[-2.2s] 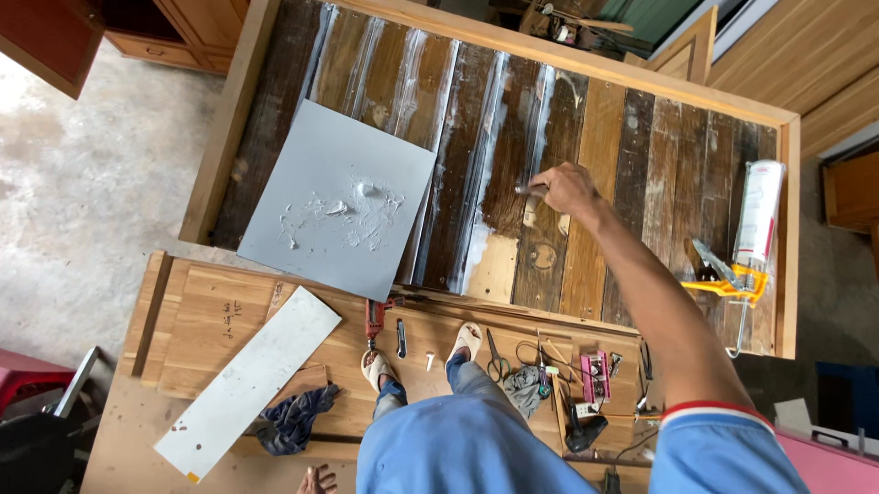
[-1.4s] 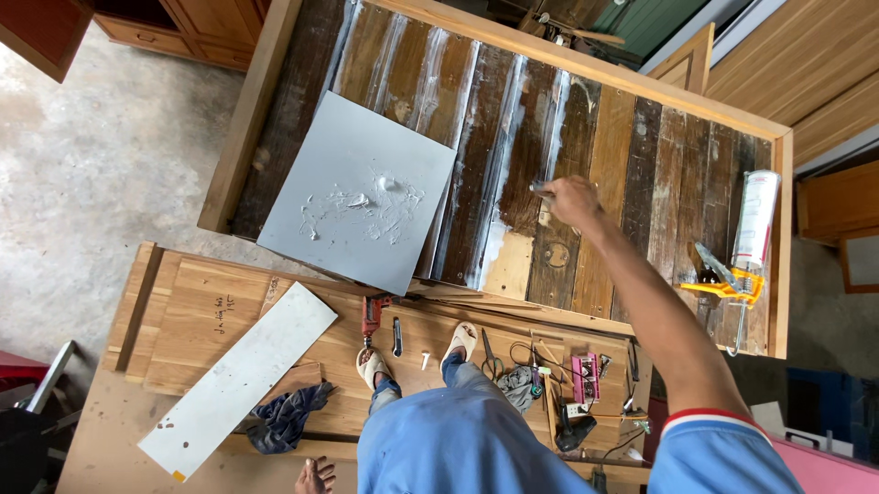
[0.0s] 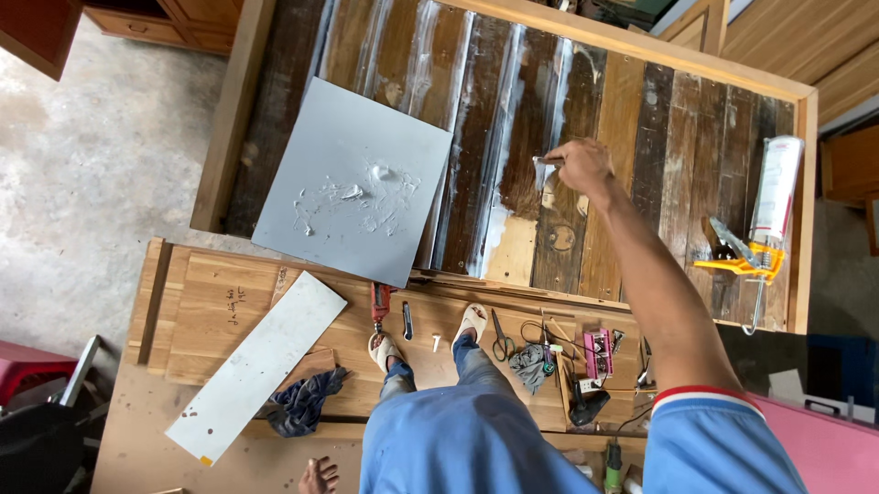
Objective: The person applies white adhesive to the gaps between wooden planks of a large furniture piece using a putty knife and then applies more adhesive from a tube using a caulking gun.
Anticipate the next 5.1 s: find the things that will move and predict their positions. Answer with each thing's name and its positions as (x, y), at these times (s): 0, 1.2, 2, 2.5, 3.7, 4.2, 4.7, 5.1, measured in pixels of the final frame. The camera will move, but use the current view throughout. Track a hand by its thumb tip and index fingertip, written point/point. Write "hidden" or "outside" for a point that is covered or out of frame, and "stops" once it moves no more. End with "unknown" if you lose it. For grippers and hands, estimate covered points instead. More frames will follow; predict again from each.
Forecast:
putty knife: (548, 166) (538, 214) (396, 175) (382, 169) (589, 201) (563, 184) (554, 214) (560, 170)
square gray palette board: (354, 181) (354, 181) (355, 190) (354, 190) (374, 171) stops
left hand: (308, 446)/(335, 450) (311, 424)/(340, 421) (384, 279)/(384, 276) (384, 283)/(374, 277) (230, 207)/(178, 203) (224, 207)/(185, 192) (229, 205)/(188, 189) (233, 205)/(186, 188)
right hand: (569, 167)/(543, 168) (563, 232)/(534, 222) (416, 173)/(389, 179) (396, 171)/(378, 183) (593, 211)/(600, 197) (568, 179)/(559, 176) (573, 219)/(549, 215) (574, 175)/(550, 172)

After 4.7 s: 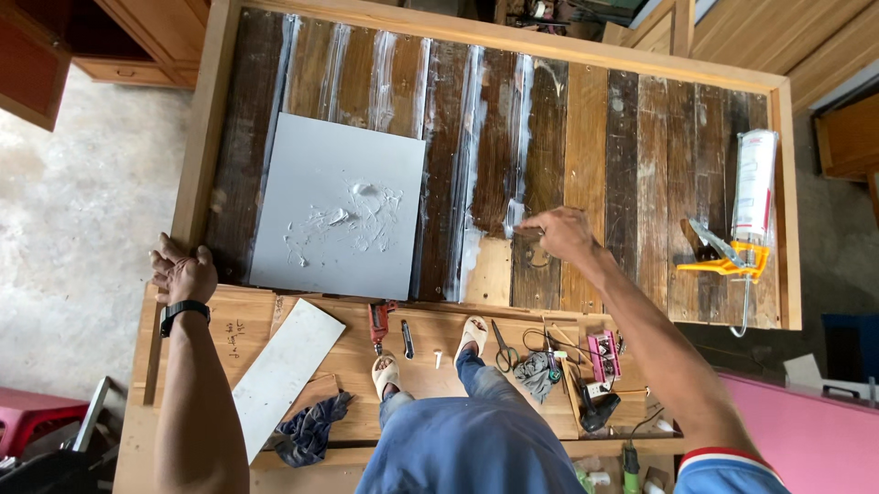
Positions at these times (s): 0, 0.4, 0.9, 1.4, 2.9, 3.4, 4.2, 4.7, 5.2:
putty knife: (527, 231) (527, 187) (527, 214) (529, 245) (524, 246) (523, 297) (507, 310) (540, 287) (533, 258)
left hand: (199, 252)/(158, 240) (204, 252)/(157, 240) (208, 251)/(160, 239) (208, 251)/(158, 237) (213, 250)/(159, 236) stops
right hand: (546, 235)/(523, 232) (542, 192)/(519, 191) (539, 223)/(521, 218) (540, 253)/(520, 244) (544, 257)/(520, 239) (543, 307)/(514, 294) (516, 342)/(500, 312) (545, 316)/(536, 295) (538, 268)/(531, 271)

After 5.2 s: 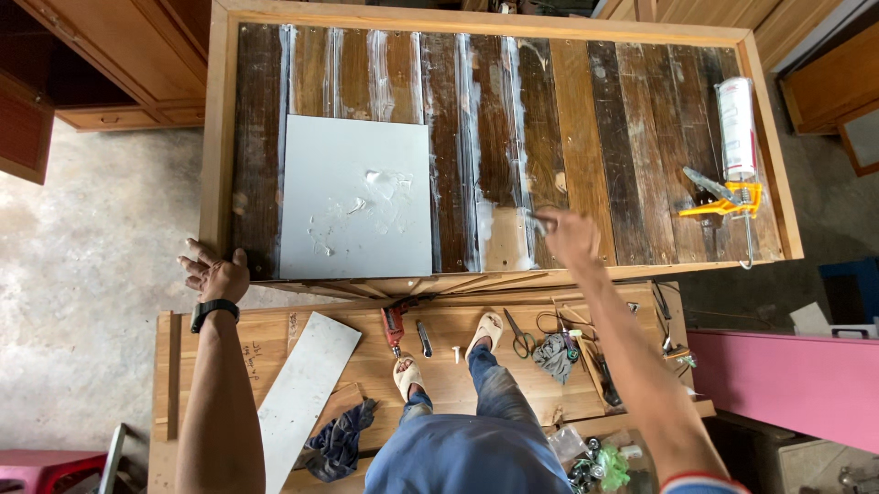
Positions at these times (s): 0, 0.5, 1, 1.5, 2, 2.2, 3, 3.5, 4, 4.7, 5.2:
putty knife: (541, 220) (524, 204) (538, 256) (555, 130) (518, 29) (508, 28) (515, 134) (530, 223) (552, 317) (559, 318) (578, 283)
square gray palette board: (356, 195) (356, 195) (356, 195) (356, 195) (356, 195) (356, 195) (356, 195) (356, 195) (356, 195) (356, 196) (408, 189)
left hand: (239, 253)/(186, 246) (238, 253)/(182, 244) (235, 251)/(181, 243) (233, 257)/(183, 250) (224, 255)/(176, 256) (222, 256)/(173, 256) (222, 252)/(173, 250) (230, 248)/(174, 245) (253, 286)/(210, 299) (312, 277)/(277, 274) (359, 271)/(366, 276)
right hand: (547, 228)/(541, 232) (539, 212)/(519, 207) (561, 252)/(529, 252) (566, 135)/(556, 122) (534, 29)/(506, 28) (526, 25)/(500, 29) (533, 131)/(510, 139) (551, 222)/(521, 223) (565, 327)/(544, 316) (558, 329)/(558, 328) (585, 296)/(582, 280)

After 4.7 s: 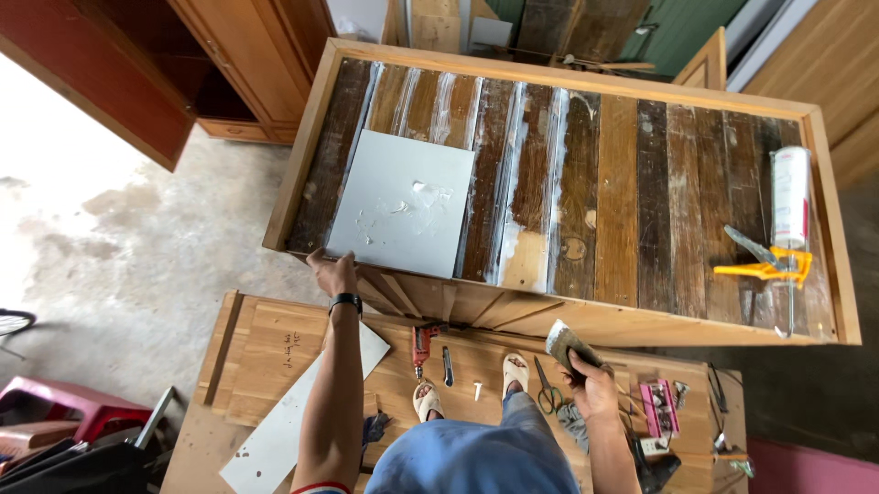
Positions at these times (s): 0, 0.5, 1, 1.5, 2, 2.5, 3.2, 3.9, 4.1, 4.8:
putty knife: (571, 350) (596, 320) (575, 190) (508, 177) (503, 176) (540, 182) (627, 105) (610, 97) (610, 99) (607, 92)
square gray palette board: (404, 202) (448, 202) (479, 211) (476, 214) (475, 213) stops
left hand: (353, 262)/(326, 254) (391, 262)/(396, 268) (436, 248)/(411, 259) (469, 260)/(445, 258) (467, 257)/(443, 255) (452, 255)/(434, 257) (473, 319)/(464, 318) (532, 304)/(481, 312) (527, 309)/(485, 316) (510, 315)/(481, 318)
right hand: (568, 360)/(570, 360) (601, 332)/(603, 319) (584, 197)/(582, 187) (522, 173)/(506, 177) (523, 176)/(501, 185) (538, 190)/(527, 184) (634, 104)/(630, 92) (617, 91)/(606, 85) (614, 93)/(605, 93) (623, 84)/(602, 86)

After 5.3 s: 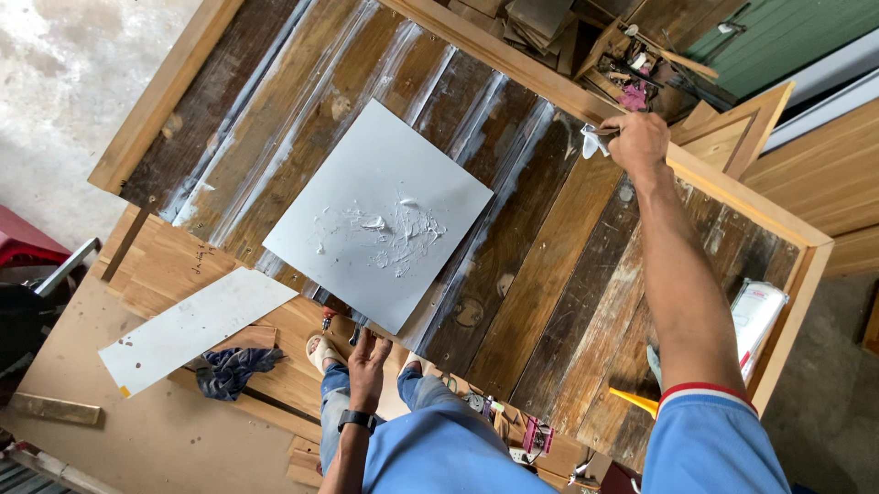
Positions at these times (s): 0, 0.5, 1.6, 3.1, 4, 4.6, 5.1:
putty knife: (600, 133) (593, 155) (564, 203) (548, 236) (565, 196) (547, 231) (528, 278)
right hand: (619, 136)/(597, 124) (610, 162)/(585, 145) (590, 224)/(563, 202) (570, 252)/(551, 243) (582, 208)/(560, 191) (570, 253)/(545, 238) (546, 283)/(529, 283)

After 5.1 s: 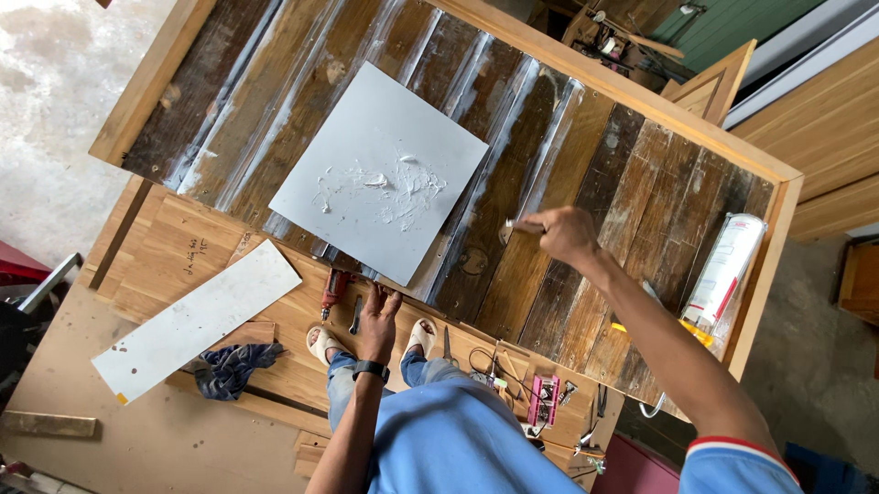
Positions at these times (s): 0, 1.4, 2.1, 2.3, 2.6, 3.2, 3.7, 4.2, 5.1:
putty knife: (525, 226) (534, 224) (541, 243) (530, 229) (518, 228) (522, 242) (515, 234) (530, 205) (525, 253)
left hand: (397, 298)/(370, 280) (213, 246)/(218, 245) (318, 266)/(334, 265) (321, 260)/(318, 257) (317, 254)/(314, 254) (319, 255)/(318, 252) (321, 250)/(322, 240) stops
right hand: (542, 228)/(526, 231) (546, 237)/(531, 221) (555, 259)/(539, 242) (541, 247)/(526, 233) (539, 256)/(518, 245) (554, 260)/(526, 255) (533, 242)/(518, 245) (553, 215)/(530, 213) (544, 260)/(517, 262)

